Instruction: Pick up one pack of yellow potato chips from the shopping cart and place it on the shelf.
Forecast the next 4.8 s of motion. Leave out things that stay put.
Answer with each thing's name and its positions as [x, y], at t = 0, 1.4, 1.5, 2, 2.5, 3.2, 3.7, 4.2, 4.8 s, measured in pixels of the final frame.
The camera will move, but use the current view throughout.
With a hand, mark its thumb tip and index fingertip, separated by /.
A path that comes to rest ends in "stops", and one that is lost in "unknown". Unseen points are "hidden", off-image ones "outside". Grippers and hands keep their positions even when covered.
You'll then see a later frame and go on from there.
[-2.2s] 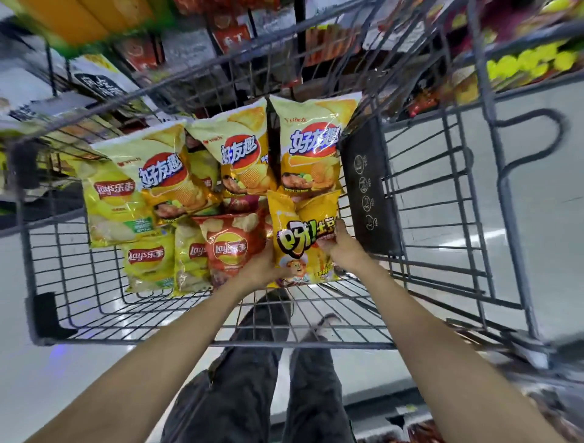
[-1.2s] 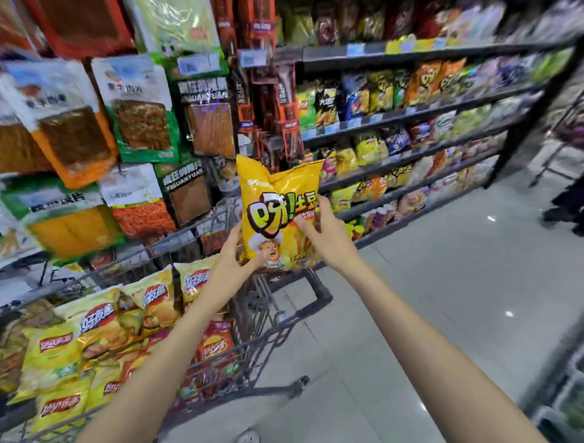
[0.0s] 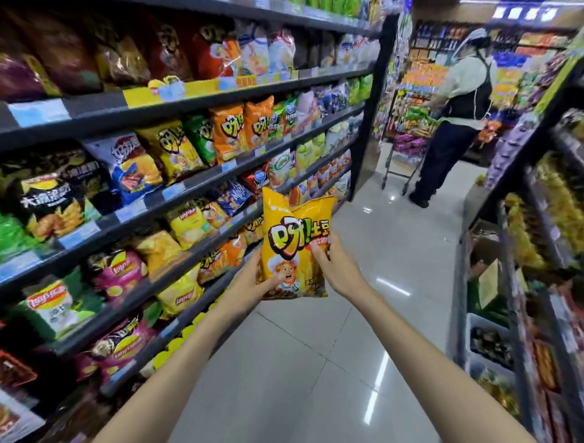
yellow Ya! Tudou potato snack bag: [296, 246] [187, 137] [186, 135] [194, 137] [196, 137] [200, 138] hidden hidden hidden
left hand: [288, 268]/[276, 237] [186, 153]/[164, 141] [185, 151]/[161, 140] [193, 161]/[170, 144] [194, 163]/[171, 151] [197, 211]/[180, 202] [253, 353]/[228, 359] outside unknown
right hand: [311, 238]/[318, 224] [197, 154]/[196, 127] [194, 151]/[195, 124] [202, 156]/[203, 129] [207, 158]/[204, 131] [219, 198]/[206, 192] [257, 312]/[238, 319] outside unknown

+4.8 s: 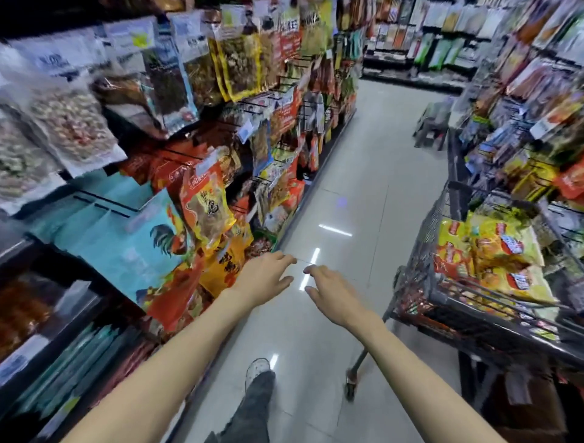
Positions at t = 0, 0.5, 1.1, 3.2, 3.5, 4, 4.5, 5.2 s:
pale yellow Haoyouqu chip bag: [511, 281] [511, 281] [511, 281] [512, 285] [511, 280] [514, 258] [524, 215] [499, 215]
left hand: [294, 270]/[296, 253] [321, 176]/[326, 170] [423, 162]/[430, 161] [476, 280]/[489, 280] [475, 277]/[493, 274] [478, 254]/[493, 256] [493, 209]/[513, 223] [475, 211]/[504, 229]
right hand: [308, 281]/[307, 266] [335, 199]/[337, 194] [435, 186]/[440, 185] [516, 287]/[523, 309] [516, 285]/[524, 305] [519, 263]/[528, 286] [533, 217]/[535, 245] [502, 210]/[503, 244]

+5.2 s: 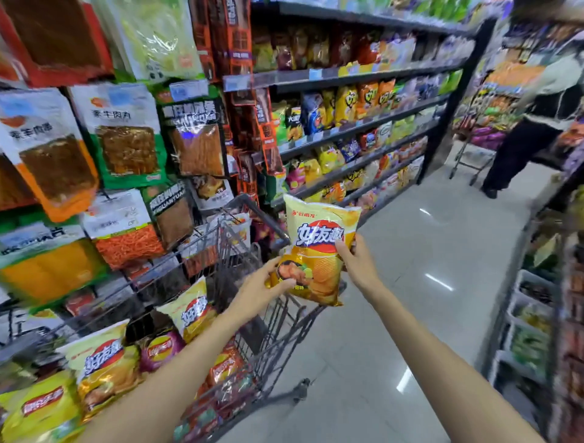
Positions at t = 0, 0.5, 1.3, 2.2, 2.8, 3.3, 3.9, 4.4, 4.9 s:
pale yellow Haoyouqu chip bag: [317, 249] [464, 229] [445, 140] [381, 109] [367, 121] [383, 131] [382, 111] [364, 89] [368, 75]
left hand: [302, 279]/[296, 257] [439, 254]/[428, 235] [434, 154]/[422, 147] [383, 123]/[368, 121] [372, 131]/[356, 132] [390, 139]/[376, 140] [392, 123]/[372, 123] [372, 103]/[353, 99] [367, 93]/[355, 86]
right hand: [341, 233]/[346, 231] [487, 221]/[485, 222] [460, 133]/[460, 133] [390, 101]/[387, 100] [374, 116]/[372, 117] [389, 122]/[383, 125] [388, 101]/[379, 98] [370, 79]/[362, 78] [379, 62]/[372, 62]

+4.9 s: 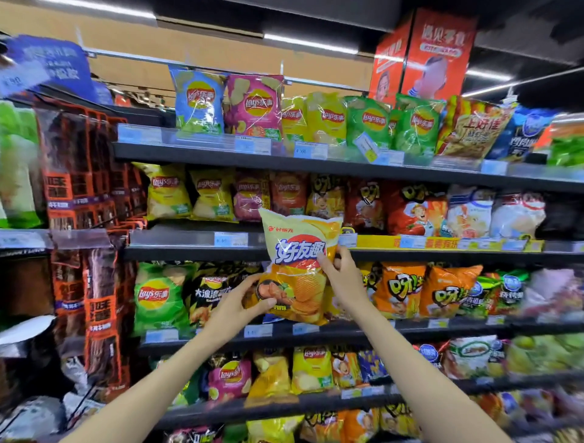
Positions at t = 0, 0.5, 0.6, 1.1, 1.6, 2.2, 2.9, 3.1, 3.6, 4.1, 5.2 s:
pale yellow Haoyouqu chip bag: [297, 265] [339, 292] [343, 295] [333, 313] [305, 295] [307, 289] [319, 290] [319, 290] [314, 290] [312, 288] [297, 288]
blue Haoyouqu chip bag: [284, 287] [284, 287] [284, 287] [284, 287] [284, 287] [284, 287] [282, 288] [281, 290] [275, 292] [268, 293] [256, 292]
left hand: [276, 302]/[270, 278] [318, 328]/[309, 301] [324, 330]/[313, 303] [317, 345]/[305, 324] [293, 317]/[284, 305] [298, 307]/[289, 295] [280, 307]/[267, 293] [284, 304]/[270, 294] [266, 303]/[259, 291] [256, 306]/[250, 284] [244, 302]/[241, 287]
right hand: [316, 248]/[331, 242] [360, 280]/[377, 271] [363, 284]/[379, 273] [347, 305]/[352, 297] [319, 290]/[325, 284] [310, 293]/[324, 279] [325, 292]/[339, 280] [325, 292]/[339, 280] [320, 289]/[333, 277] [317, 288]/[329, 277] [304, 286]/[311, 282]

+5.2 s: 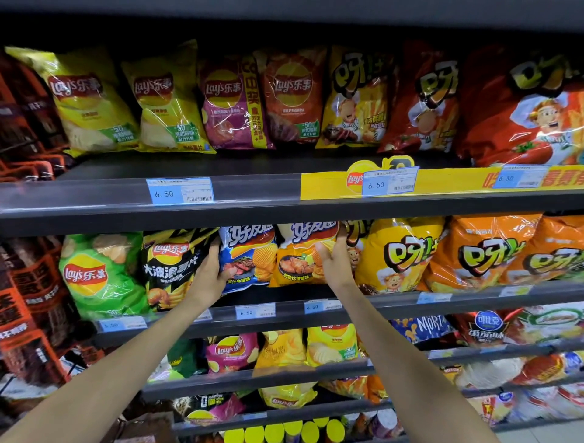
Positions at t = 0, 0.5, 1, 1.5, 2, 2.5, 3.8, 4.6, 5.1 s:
pale yellow Haoyouqu chip bag: [307, 249] [321, 250] [311, 248] [314, 246] [315, 251] [321, 253] stops
left hand: [232, 269]/[227, 248] [233, 270]/[229, 251] [233, 265]/[231, 245] [233, 271]/[220, 247] [243, 337]/[237, 303] outside/[162, 413] unknown
right hand: [317, 245]/[329, 237] [333, 243]/[352, 227] [319, 244]/[332, 237] [322, 264]/[351, 238] [330, 299]/[349, 261] [283, 360]/[286, 323] unknown

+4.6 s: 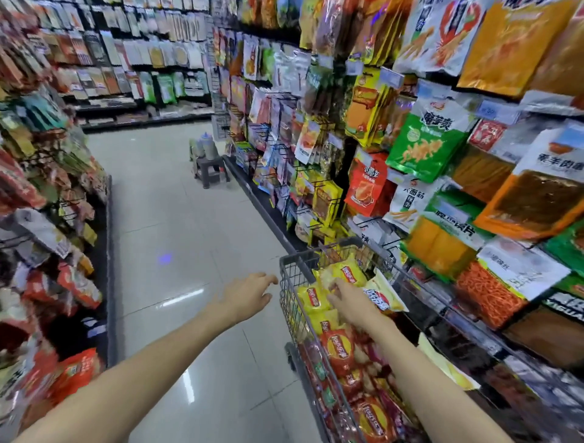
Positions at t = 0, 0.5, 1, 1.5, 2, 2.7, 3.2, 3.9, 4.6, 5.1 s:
pale yellow Haoyouqu chip bag: [379, 297] [379, 297] [379, 297] [379, 297] [375, 305] [403, 321] outside hidden hidden hidden
left hand: [270, 288]/[277, 277] [323, 275]/[330, 270] [347, 275]/[353, 271] [344, 290]/[350, 287] [352, 304]/[356, 298] [377, 312]/[392, 305] [457, 411]/[504, 404] unknown
right hand: [327, 293]/[330, 290] [374, 303]/[380, 304] [389, 311]/[392, 314] [376, 315]/[386, 325] [368, 311]/[380, 315] [397, 330]/[425, 349] outside unknown

